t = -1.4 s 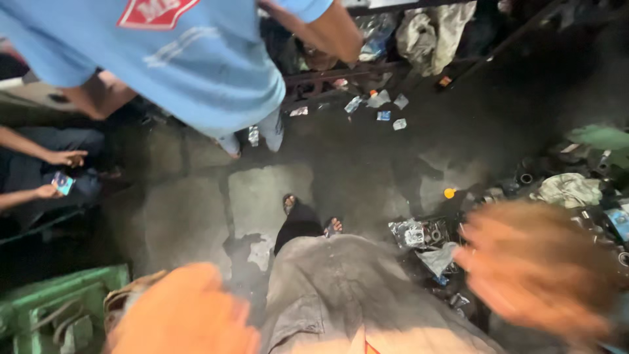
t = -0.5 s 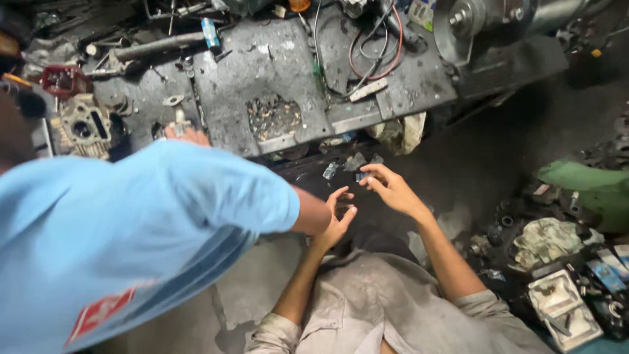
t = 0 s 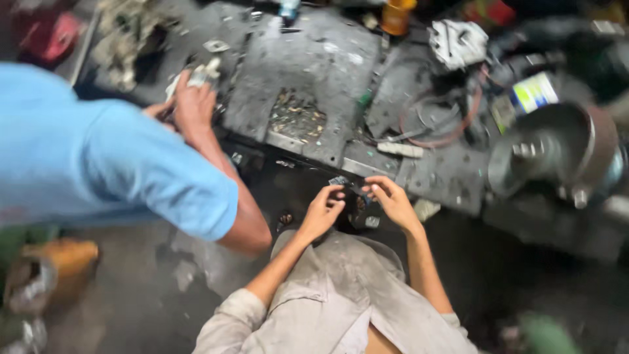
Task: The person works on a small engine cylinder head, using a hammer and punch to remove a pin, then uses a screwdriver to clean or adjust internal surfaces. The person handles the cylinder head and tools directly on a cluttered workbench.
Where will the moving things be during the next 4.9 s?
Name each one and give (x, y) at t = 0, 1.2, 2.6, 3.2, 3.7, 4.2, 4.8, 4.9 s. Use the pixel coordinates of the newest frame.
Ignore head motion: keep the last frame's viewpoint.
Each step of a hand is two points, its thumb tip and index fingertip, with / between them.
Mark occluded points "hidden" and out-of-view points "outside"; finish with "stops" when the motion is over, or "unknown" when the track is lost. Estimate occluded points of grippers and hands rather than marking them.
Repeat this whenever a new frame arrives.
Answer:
silver cylinder head with intake pipe: (192, 83) (192, 83) (192, 83) (201, 79) (212, 82) (331, 109) (341, 121) (341, 123)
left hand: (342, 204)/(340, 188) (269, 145)/(260, 138) (236, 100)/(210, 86) (239, 101)/(185, 69) (241, 114)/(189, 77) (346, 146)/(321, 104) (335, 121)/(331, 110) (331, 119)/(332, 110)
right hand: (374, 187)/(367, 181) (344, 120)/(336, 120) (304, 127)/(297, 128) (337, 125)/(330, 125) (344, 116)/(336, 117) (346, 111)/(345, 105) (364, 116)/(365, 99) (364, 118)/(365, 103)

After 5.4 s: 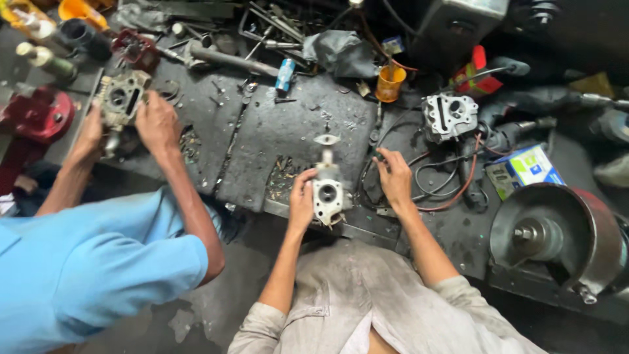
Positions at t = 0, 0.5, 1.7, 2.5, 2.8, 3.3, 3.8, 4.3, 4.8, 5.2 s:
silver cylinder head with intake pipe: (328, 197) (332, 196) (300, 191) (291, 197) (291, 198) (291, 197) (292, 197) (294, 196) (297, 189) (297, 188)
steel punch: hidden hidden hidden hidden hidden (264, 23) (238, 127) (260, 174) (279, 215) (283, 217)
left hand: (310, 181)/(315, 172) (316, 178)/(316, 168) (285, 183)/(291, 181) (297, 8)/(298, 3) (299, 15)/(299, 14) (240, 27)/(243, 14) (232, 110)/(236, 98) (279, 194)/(282, 189) (298, 217)/(273, 194) (295, 211)/(273, 191)
right hand: (374, 158)/(377, 148) (375, 142)/(386, 130) (305, 189)/(321, 164) (286, 196)/(290, 166) (286, 197)/(289, 167) (287, 196)/(289, 166) (286, 193)/(289, 164) (297, 181)/(291, 156) (310, 162)/(311, 143) (310, 200)/(310, 165)

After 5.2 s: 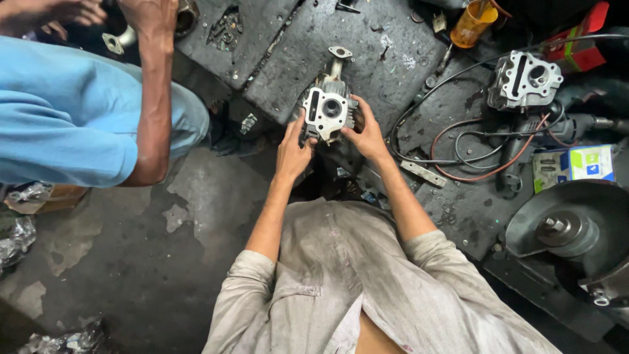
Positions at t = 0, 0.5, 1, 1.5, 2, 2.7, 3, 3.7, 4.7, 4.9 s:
steel punch: (304, 137) (296, 143) (295, 139) (309, 102) (342, 129) (343, 131) (344, 132) (343, 122) (343, 118) (341, 116)
left hand: (318, 135)/(302, 105) (311, 141)/(296, 112) (309, 139)/(294, 110) (312, 115)/(317, 97) (340, 133)/(346, 120) (344, 135)/(349, 124) (340, 139)/(348, 125) (341, 129)/(346, 119) (340, 125)/(345, 113) (337, 123)/(344, 109)
right hand: (336, 128)/(349, 90) (332, 134)/(348, 101) (332, 132)/(350, 100) (336, 138)/(353, 105) (348, 125)/(357, 98) outside/(186, 26) unknown

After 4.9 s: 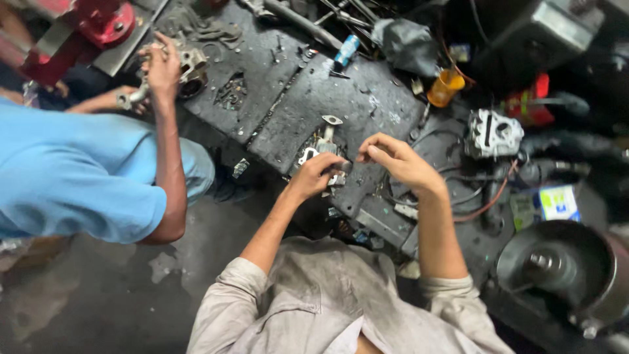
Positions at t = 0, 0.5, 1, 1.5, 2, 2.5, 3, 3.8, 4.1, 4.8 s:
silver cylinder head with intake pipe: (323, 161) (321, 158) (320, 174) (323, 163) (321, 165) (325, 170) (327, 171) (327, 174) stops
steel punch: (339, 167) (336, 178) (343, 184) (350, 190) (341, 193) (305, 165) (325, 168) stops
hammer with blue head: (318, 33) (318, 33) (322, 35) (322, 26) (425, 148) (423, 196) (422, 206) stops
left hand: (335, 173)/(342, 161) (336, 182)/(342, 172) (342, 200)/(343, 196) (338, 190)/(349, 182) (327, 194)/(344, 183) (316, 164)/(313, 159) (326, 168)/(332, 161) (323, 167)/(332, 163) stops
right hand: (368, 150)/(360, 150) (292, 12)/(286, 23) outside/(291, 14) (340, 10)/(325, 36) (404, 172)/(407, 149) (412, 215)/(431, 198) (325, 195)/(355, 169) (310, 194)/(347, 167) stops

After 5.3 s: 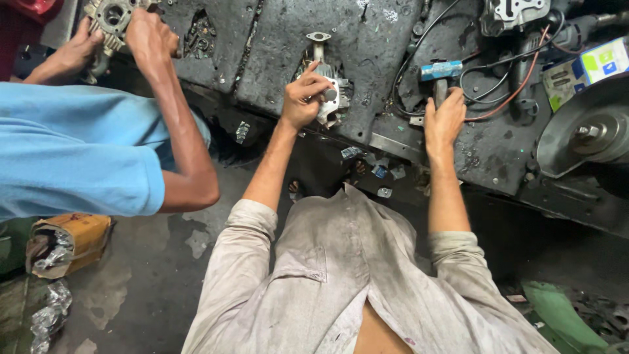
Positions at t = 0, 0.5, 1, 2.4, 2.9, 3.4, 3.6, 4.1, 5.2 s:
silver cylinder head with intake pipe: (325, 95) (326, 93) (318, 76) (322, 92) (324, 97) stops
steel punch: (328, 95) (333, 94) hidden (297, 118) (299, 114) (302, 100) (313, 104) (310, 111) (320, 108)
hammer with blue head: (441, 96) (550, 192) (368, 126) (440, 124) stops
left hand: (317, 92)/(332, 82) (320, 94)/(333, 84) (331, 88)/(344, 79) (317, 120)/(298, 103) (314, 125)/(298, 108) (304, 103)/(310, 91) (311, 106)/(320, 92) (310, 110)/(316, 99) (316, 107)/(325, 96)
right hand: (428, 93)/(451, 83) (484, 153)/(476, 143) (360, 129)/(367, 133) (318, 121)/(346, 82) (317, 129)/(352, 98) (316, 131)/(353, 100) (316, 133)/(351, 101) (313, 136)/(348, 102) (312, 136)/(346, 102)

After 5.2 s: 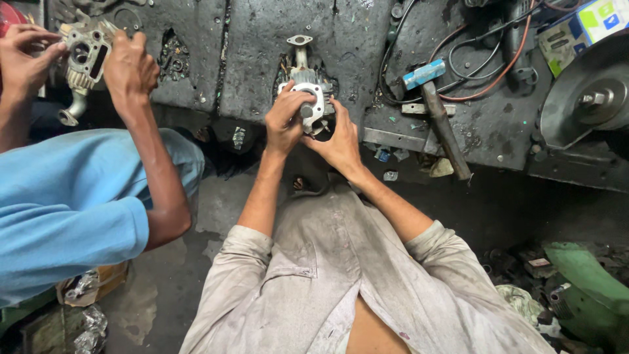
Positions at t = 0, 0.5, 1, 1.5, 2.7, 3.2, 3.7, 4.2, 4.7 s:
silver cylinder head with intake pipe: (307, 99) (305, 103) (305, 103) (306, 103) (308, 100) (308, 99) (308, 103) (312, 99) (293, 88)
steel punch: (306, 110) (296, 109) (298, 110) (300, 110) (308, 111) (307, 102) (311, 96) (317, 91) hidden
hammer with blue head: (436, 106) (436, 106) (436, 106) (436, 106) (436, 106) (436, 106) (434, 98) (411, 148) (315, 143)
left hand: (302, 110)/(309, 97) (297, 106)/(302, 97) (297, 107)/(303, 98) (299, 108)/(306, 98) (296, 108)/(309, 96) (298, 102)/(312, 92) (301, 96)/(317, 79) (305, 93)/(318, 78) (308, 91)/(314, 75)
right hand: (303, 138)/(333, 97) (302, 139)/(334, 98) (302, 140)/(333, 98) (301, 140)/(332, 98) (304, 141)/(333, 99) (320, 136)/(334, 96) (420, 92)/(441, 78) (392, 149)/(393, 122) (314, 134)/(327, 124)

